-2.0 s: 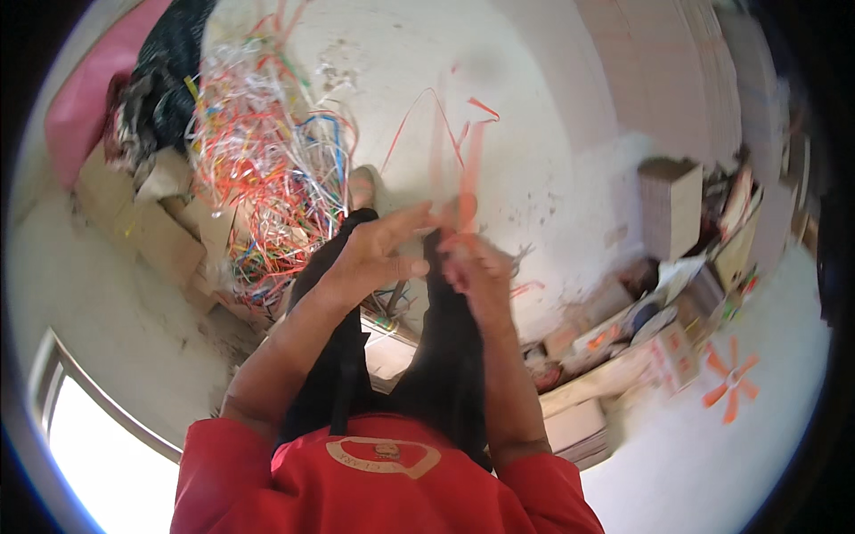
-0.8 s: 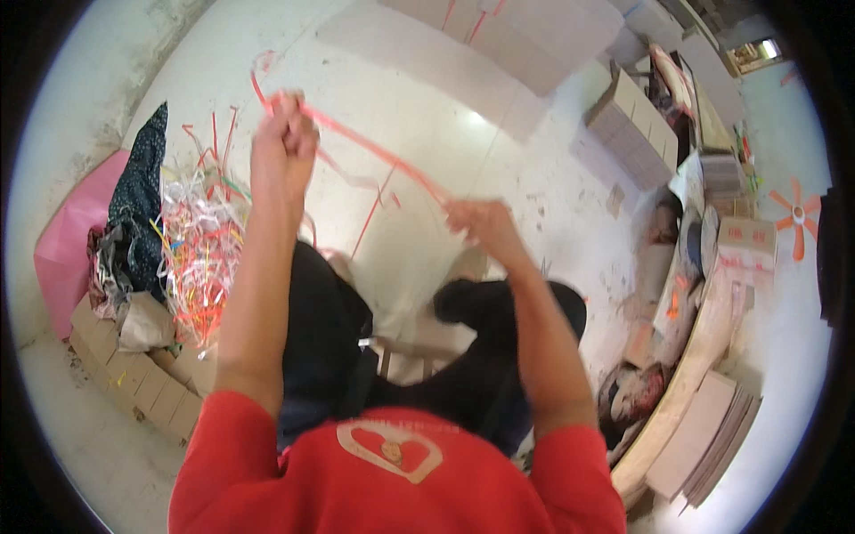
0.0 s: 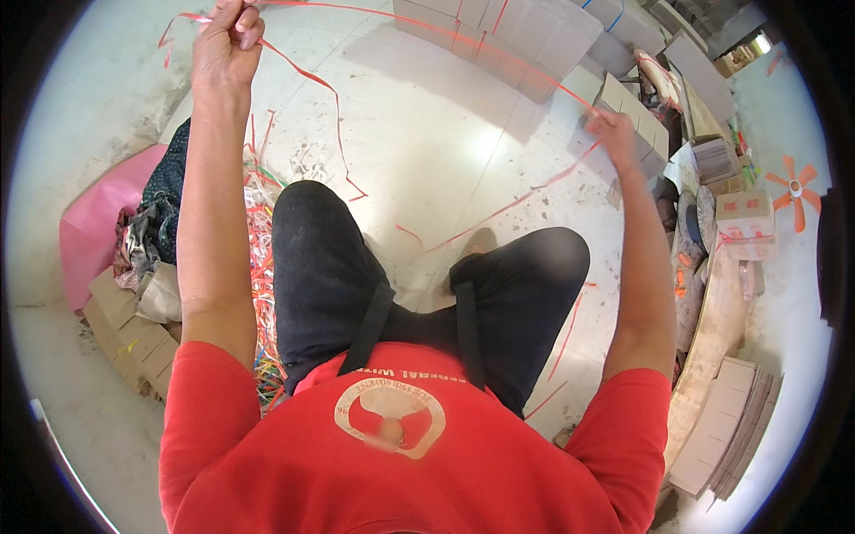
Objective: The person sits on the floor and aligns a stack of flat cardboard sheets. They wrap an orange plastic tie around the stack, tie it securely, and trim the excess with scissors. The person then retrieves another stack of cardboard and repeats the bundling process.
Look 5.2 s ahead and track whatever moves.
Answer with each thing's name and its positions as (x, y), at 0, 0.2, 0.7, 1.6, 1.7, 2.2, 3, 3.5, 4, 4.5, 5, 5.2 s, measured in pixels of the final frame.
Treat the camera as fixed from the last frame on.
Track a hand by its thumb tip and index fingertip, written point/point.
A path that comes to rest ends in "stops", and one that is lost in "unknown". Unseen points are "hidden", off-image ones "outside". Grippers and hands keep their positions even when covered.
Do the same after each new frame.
long orange plastic tie: (448, 33) (461, 82) (440, 91) (475, 160) (474, 166) (473, 186) (462, 168) (391, 188) (417, 219) (438, 254) (432, 248) (431, 250)
short orange plastic tie: (572, 323) (572, 323) (572, 323) (572, 323) (569, 315) (569, 316) (604, 168) (481, 193) (509, 152) (514, 134) (509, 139) (529, 137)
left hand: outside (292, 3)/(299, 3) (423, 45)/(429, 44) (442, 79)/(448, 79) (433, 85)/(438, 86) (420, 109)/(423, 110) (436, 71)/(443, 72) (349, 95)/(356, 96) (374, 106)/(379, 108) (471, 175)/(467, 141) (462, 172)/(459, 168) (455, 165)/(452, 162)
right hand: (593, 118)/(587, 115) (615, 141)/(610, 121) (438, 133)/(420, 130) (546, 347)/(546, 345) (555, 333)/(554, 331) (571, 310)/(572, 309) (595, 195)/(596, 177) (485, 200)/(481, 197) (486, 175)/(488, 159) (486, 149)/(483, 144) (481, 157)/(474, 156) (510, 149)/(508, 128)

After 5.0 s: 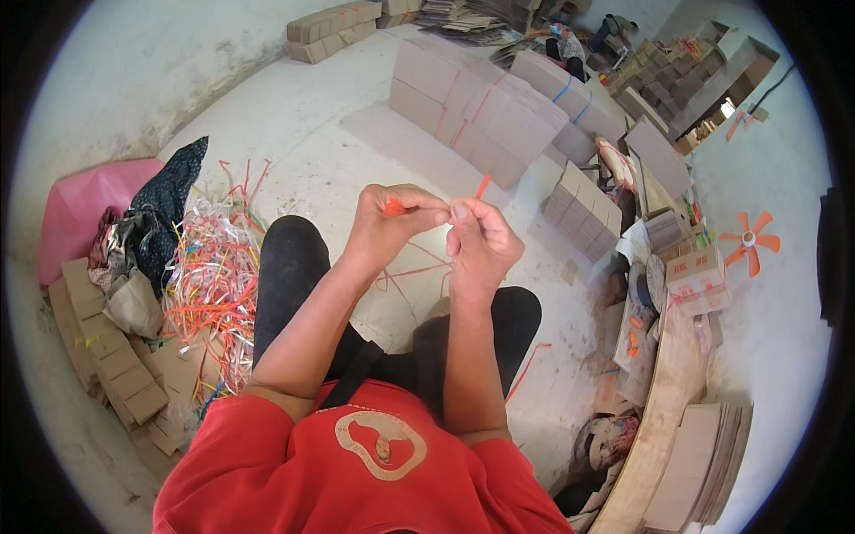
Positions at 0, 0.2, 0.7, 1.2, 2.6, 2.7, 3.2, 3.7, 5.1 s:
long orange plastic tie: (417, 270) (416, 271) (401, 253) (394, 270) (402, 263) (398, 260) (402, 262) (418, 258) (395, 257)
short orange plastic tie: (481, 191) (494, 193) (441, 190) (432, 197) (442, 205) (438, 203) (449, 294) (426, 198) (429, 214)
left hand: (446, 213)/(443, 212) (442, 207)/(438, 206) (438, 203)/(436, 201) (431, 204)/(427, 202) (440, 215)/(439, 214) (442, 216)/(437, 215) (438, 215)/(431, 220) (420, 204)/(421, 209) (421, 220)/(420, 216)
right hand: (460, 203)/(455, 203) (481, 200)/(480, 186) (439, 209)/(482, 162) (426, 219)/(452, 164) (446, 203)/(449, 196) (445, 204)/(448, 199) (463, 208)/(462, 221) (440, 212)/(443, 224) (432, 214)/(474, 246)

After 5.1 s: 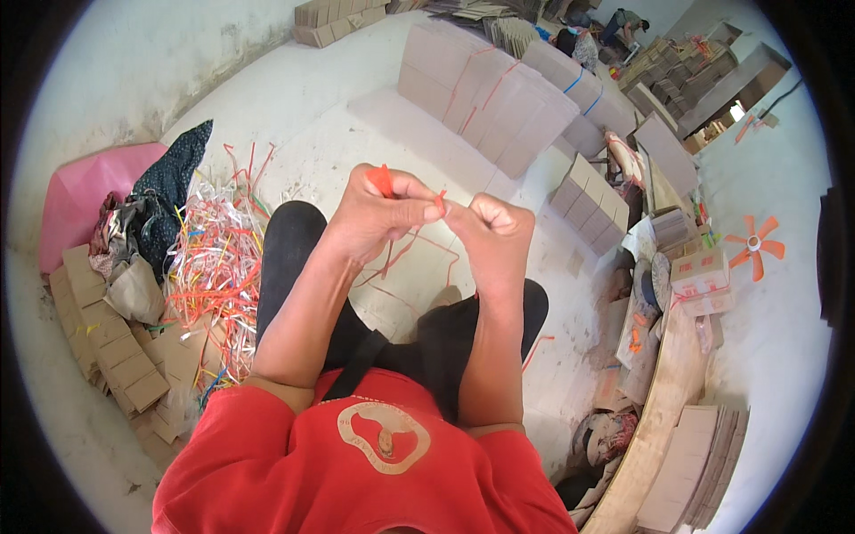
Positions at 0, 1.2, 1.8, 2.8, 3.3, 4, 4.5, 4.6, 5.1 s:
long orange plastic tie: (407, 247) (417, 243) (408, 238) (406, 255) (376, 166) (546, 207) (478, 274) (472, 274) (465, 265)
short orange plastic tie: (442, 203) (476, 258) (495, 219) (439, 187) (354, 112) (327, 106) (345, 192) (344, 196) (362, 186)
left hand: (436, 210)/(434, 205) (415, 232)/(412, 230) (374, 201)/(375, 204) (442, 144)/(443, 163) outside/(272, 3) (222, 77)/(228, 82) (271, 161)/(273, 163) (272, 165)/(275, 168) (301, 172)/(289, 170)
right hand: (447, 204)/(489, 238) (549, 227)/(534, 257) (605, 247)/(608, 220) (447, 206)/(444, 210) (435, 230)/(432, 236) (678, 253)/(674, 263) (541, 263)/(544, 287) (531, 262)/(535, 285) (517, 266)/(528, 273)

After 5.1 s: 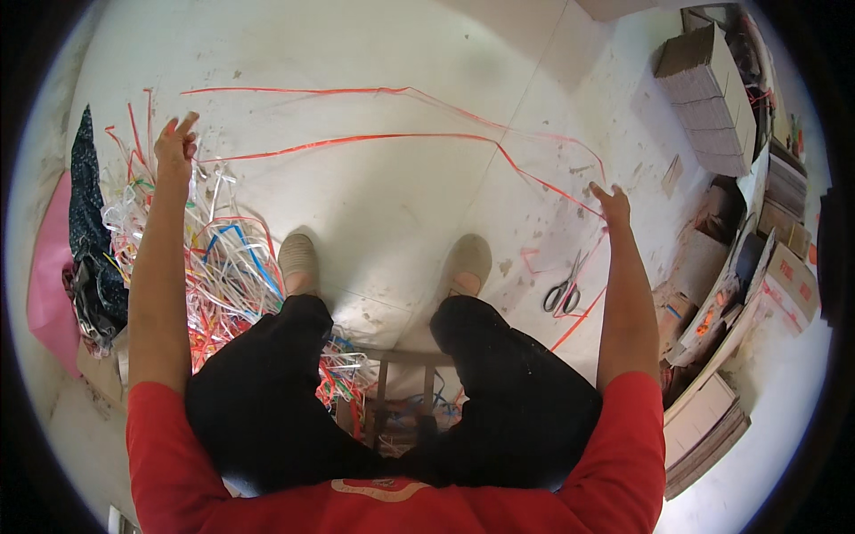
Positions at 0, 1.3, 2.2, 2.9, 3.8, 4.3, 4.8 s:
long orange plastic tie: (514, 163) (477, 183) stops
tangled pile of colorful plastic ties: (214, 267) (190, 277) (201, 289) (208, 333) (176, 296) (206, 329) (206, 329)
left hand: (191, 119)/(179, 118) (222, 296)/(208, 274) (203, 235)/(190, 200) (187, 344)/(180, 337) (229, 311)/(222, 307) (212, 371)/(217, 361) (269, 479)/(282, 463)
right hand: (599, 187)/(613, 195) (529, 234)/(535, 200) (568, 234)/(569, 201) (573, 249)/(573, 227) (530, 222)/(524, 197) (449, 105)/(444, 83) (490, 270)/(487, 235)

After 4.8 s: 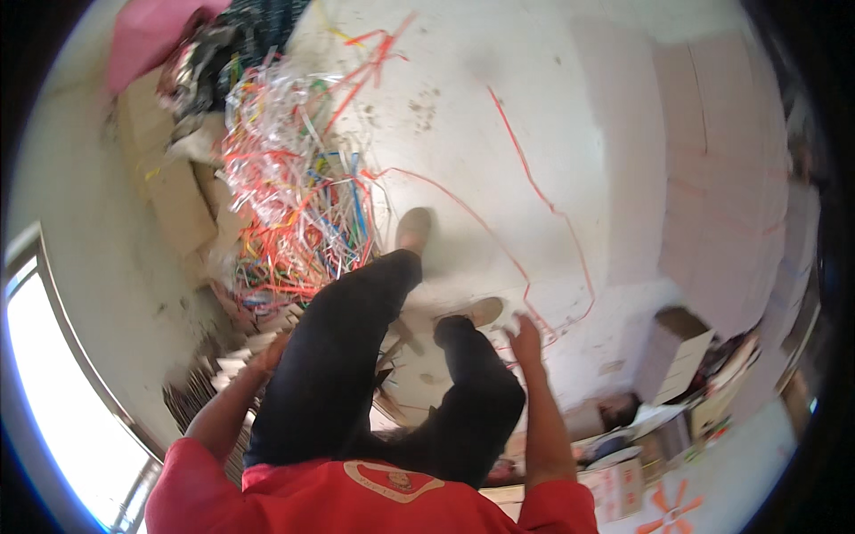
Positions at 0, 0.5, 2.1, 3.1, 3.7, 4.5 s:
left hand: (299, 339)/(308, 333) (321, 420)/(343, 414) (330, 452)/(311, 444) (256, 485)/(230, 478) (258, 490)/(232, 477) (255, 495)/(227, 480)
right hand: (505, 329)/(517, 313) (516, 333)/(521, 323) (262, 445)/(276, 438) (258, 424)/(267, 422) (261, 436)/(267, 431) (262, 444)/(259, 435)

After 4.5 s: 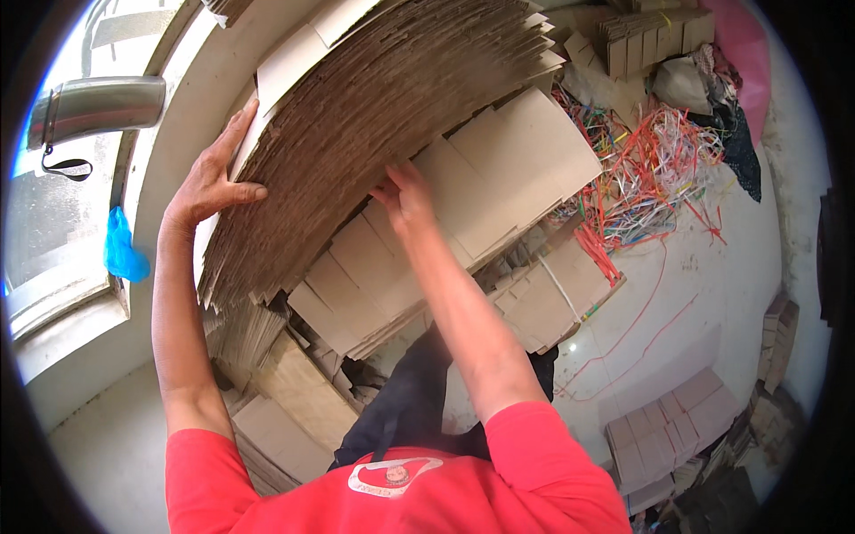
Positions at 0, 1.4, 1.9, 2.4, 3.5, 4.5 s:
thick stack of flat cardboard sheets: (361, 120) (364, 133) (358, 138) (345, 143) (431, 196) (421, 200)
left hand: (266, 200)/(251, 102) (275, 205)/(260, 109) (268, 197)/(261, 103) (248, 232)/(231, 131) (326, 352)/(303, 289) (293, 328)/(275, 262)
right hand: (388, 167)/(389, 152) (399, 148)/(379, 147) (405, 144)/(384, 145) (403, 157)/(379, 157) (427, 273)/(421, 273) (412, 283)/(427, 276)

